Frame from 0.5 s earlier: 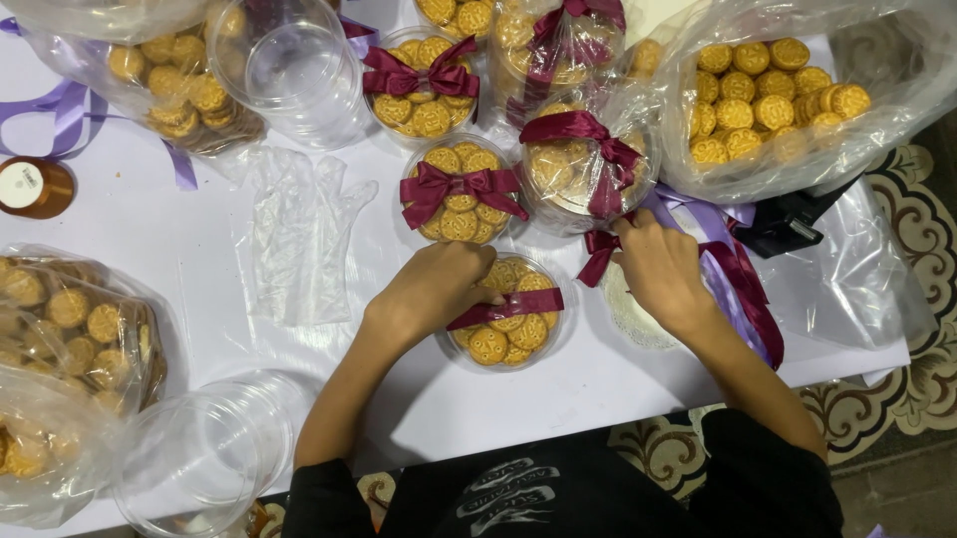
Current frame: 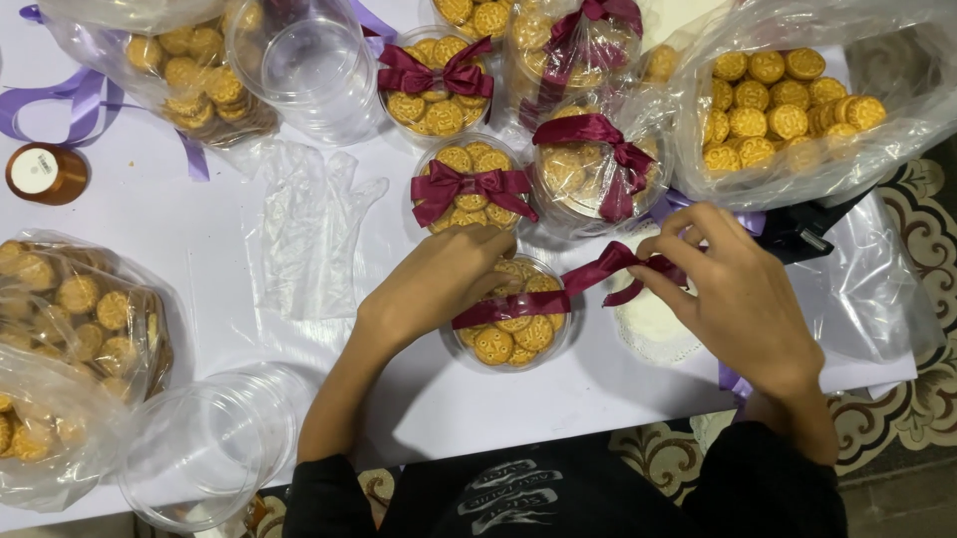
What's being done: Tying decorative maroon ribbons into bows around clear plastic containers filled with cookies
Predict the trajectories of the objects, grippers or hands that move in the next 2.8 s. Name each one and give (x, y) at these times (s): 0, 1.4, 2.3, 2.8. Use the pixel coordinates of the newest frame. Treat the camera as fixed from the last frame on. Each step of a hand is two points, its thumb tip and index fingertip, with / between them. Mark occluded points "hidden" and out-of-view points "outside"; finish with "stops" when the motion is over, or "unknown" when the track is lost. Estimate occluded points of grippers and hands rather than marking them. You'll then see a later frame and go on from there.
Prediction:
maroon satin ribbon bow: (628, 265) (509, 316) (535, 308) (552, 303)
left hand: (514, 286)/(503, 252) (505, 307)/(498, 290) (519, 312)/(507, 290) (536, 306)/(525, 284)
right hand: (637, 276)/(652, 253) (523, 308)/(519, 277) (823, 194)/(811, 193) (835, 239)/(839, 228)

